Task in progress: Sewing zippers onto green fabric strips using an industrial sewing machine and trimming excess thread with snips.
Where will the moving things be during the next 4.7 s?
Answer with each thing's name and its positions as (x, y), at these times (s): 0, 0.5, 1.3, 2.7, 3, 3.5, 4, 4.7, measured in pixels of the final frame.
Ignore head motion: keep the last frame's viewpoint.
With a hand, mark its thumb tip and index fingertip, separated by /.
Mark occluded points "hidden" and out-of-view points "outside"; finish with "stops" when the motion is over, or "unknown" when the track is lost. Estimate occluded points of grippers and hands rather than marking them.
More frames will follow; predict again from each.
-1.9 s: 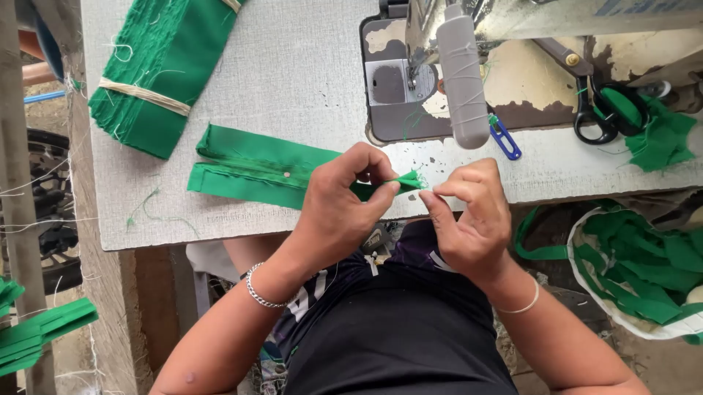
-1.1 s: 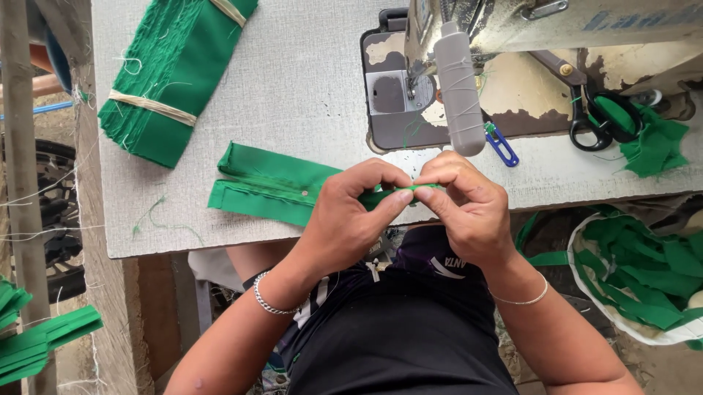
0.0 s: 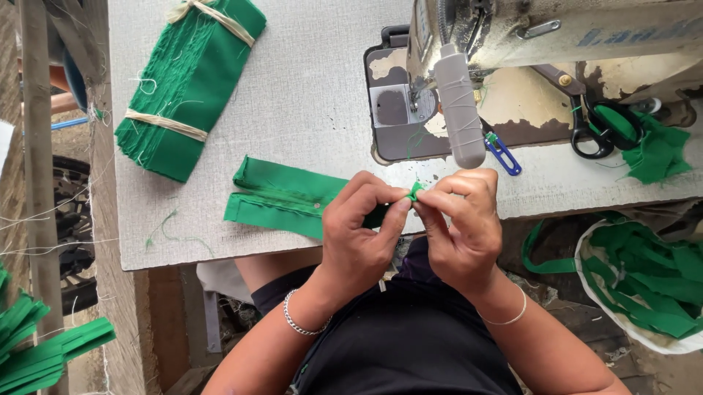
green fabric strip with zipper: (323, 205) (324, 206) (319, 213) (319, 213) (317, 213) (316, 218) (311, 213) (318, 209)
left hand: (406, 197)/(405, 195) (398, 202)/(401, 197) (398, 204)/(396, 200) (398, 212)/(398, 203) (397, 215)/(397, 206) (392, 214)/(396, 210) (390, 234)/(393, 233) (388, 240)/(396, 249)
right hand: (415, 196)/(418, 188) (409, 202)/(408, 204) (409, 202)/(410, 206) (404, 215)/(404, 213) (403, 216)/(401, 216) (403, 215)/(405, 216) (402, 246)/(403, 237) (400, 241)/(399, 233)

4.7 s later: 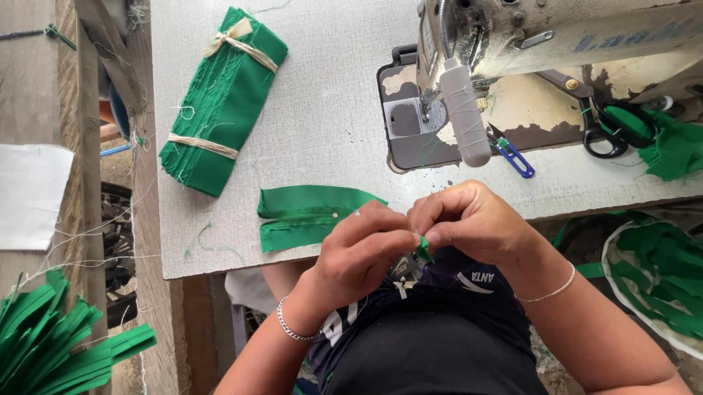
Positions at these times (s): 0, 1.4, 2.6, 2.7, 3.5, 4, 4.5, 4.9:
green fabric strip with zipper: (342, 214) (342, 208) (338, 208) (337, 208) (334, 213) (349, 207) (358, 217) (330, 206)
left hand: (408, 239)/(416, 247) (400, 246)/(408, 251) (402, 238)/(406, 241) (403, 238)/(405, 242) (401, 238)/(404, 242) (407, 255)/(403, 263) (410, 285)/(408, 288) (406, 245)/(401, 245)
right hand: (420, 242)/(419, 236) (414, 240)/(411, 243) (421, 230)/(414, 235) (421, 229)/(415, 234) (412, 233)/(420, 240) (419, 259)/(410, 242) (427, 262)/(409, 292) (414, 231)/(413, 236)

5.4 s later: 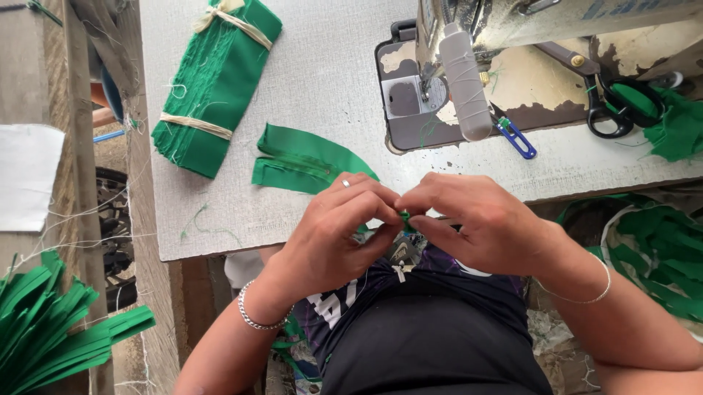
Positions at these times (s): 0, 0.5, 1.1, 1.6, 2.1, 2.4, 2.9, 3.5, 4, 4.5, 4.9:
green fabric strip with zipper: (334, 173) (335, 184) (339, 185) (344, 184) (313, 207) (312, 194) (325, 197) (333, 186) (337, 186) (327, 190) (329, 185)
blue thread snips: (513, 134) (513, 134) (513, 134) (513, 134) (513, 134) (513, 134) (513, 134) (510, 130) (516, 122) (516, 122) (494, 167)
left hand: (400, 219)/(390, 227) (406, 224)/(392, 211) (404, 220)/(402, 202) (404, 220)/(399, 203) (397, 213)/(397, 207) (396, 202)/(395, 207) (411, 193)/(413, 190) (412, 176)/(413, 173) (413, 183)/(411, 180) (400, 185)/(402, 184) (404, 192)/(410, 194)
right hand: (415, 222)/(400, 212) (415, 223)/(409, 217) (413, 218)/(407, 217) (414, 219)/(414, 217) (409, 208)/(406, 211) (406, 200)/(402, 204) (417, 193)/(411, 190) (507, 143)/(518, 123) (416, 197)/(417, 187) (443, 161)/(445, 153) (498, 172)/(487, 173)

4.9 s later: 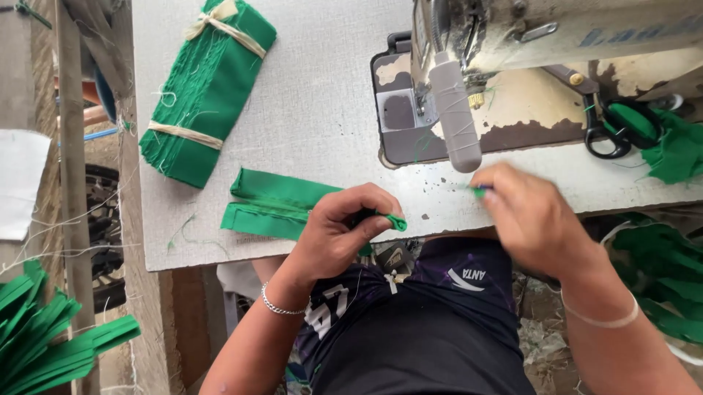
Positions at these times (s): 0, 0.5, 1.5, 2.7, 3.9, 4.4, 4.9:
green fabric strip with zipper: (313, 210) (312, 209) (317, 210) (317, 212) (317, 227) (315, 239) (320, 234)
blue thread snips: (483, 193) (438, 238) (433, 238) (434, 243) hidden (472, 169) (516, 131)
left hand: (390, 219)/(396, 220) (392, 221)/(393, 221) (398, 224)/(399, 223) (397, 228)/(397, 223) (402, 228)/(398, 234) (401, 210)/(402, 216) (405, 204)/(406, 209)
right hand: (489, 195)/(477, 196) (434, 234)/(426, 220) (449, 233)/(432, 232) (452, 237)/(431, 230) (431, 242)/(431, 237) (466, 170)/(460, 167) (404, 214)/(406, 222)

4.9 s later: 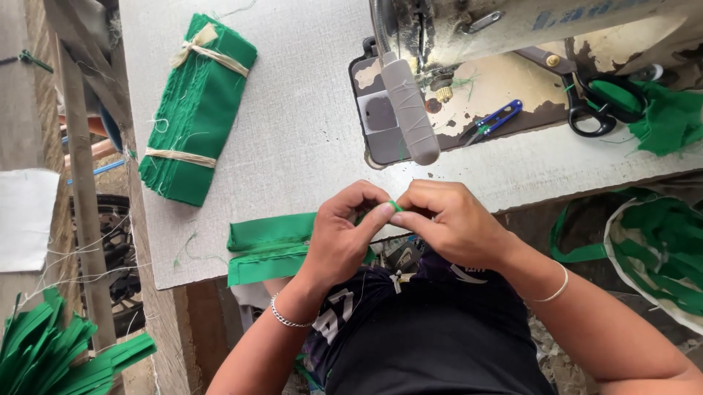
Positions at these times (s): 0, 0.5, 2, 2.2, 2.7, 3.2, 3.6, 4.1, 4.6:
green fabric strip with zipper: (311, 240) (297, 237) (307, 220) (307, 221) (312, 221) (307, 225) (311, 229) (298, 239) (307, 227)
blue thread snips: (493, 122) (493, 122) (415, 235) (414, 236) hidden hidden hidden (465, 158) hidden
left hand: (390, 204)/(392, 209) (385, 205)/(388, 211) (377, 223)/(384, 222) (379, 225)/(386, 224) (394, 224)/(394, 219) (385, 224)/(386, 223) (389, 221)/(387, 222) (382, 209)/(383, 209) (387, 188)/(386, 187)
right hand: (391, 214)/(395, 222) (392, 213)/(387, 227) (414, 240)/(404, 217) (422, 235)/(407, 229) (439, 240)/(425, 240) (431, 235)/(430, 238) (430, 239)/(423, 240) (455, 159)/(453, 153) (410, 172)/(422, 152)

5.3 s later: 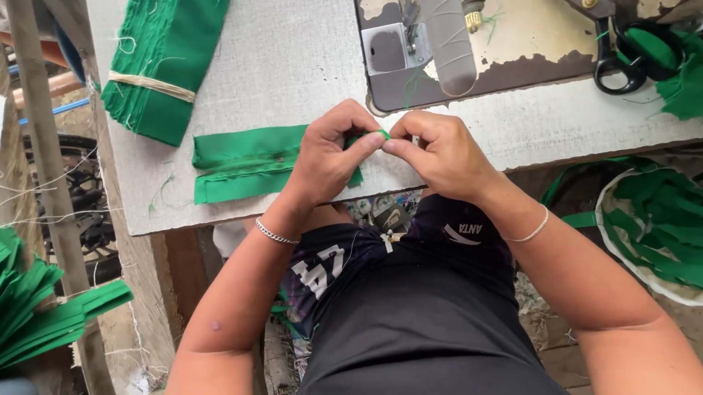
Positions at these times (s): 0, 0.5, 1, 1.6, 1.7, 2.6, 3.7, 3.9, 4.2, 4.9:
green fabric strip with zipper: (291, 160) (287, 143) (288, 143) (296, 142) (298, 140) (336, 28) (310, 57) (324, 46) (368, 40) (371, 38)
left hand: (384, 135)/(382, 133) (389, 133)/(392, 133) (393, 134)/(398, 134) (395, 145)/(404, 137) (396, 147)/(403, 143) (385, 91)/(373, 74) (363, 156)/(371, 143) (365, 155)/(370, 141) (393, 163)/(381, 146) (380, 159)/(382, 149)
right hand: (385, 139)/(393, 146) (396, 142)/(393, 147) (402, 142)/(401, 150) (406, 141)/(398, 145) (402, 153)/(399, 149) (406, 106)/(405, 116) (404, 145)/(386, 140) (406, 149)/(389, 143) (407, 158)/(392, 153) (405, 158)/(392, 154)

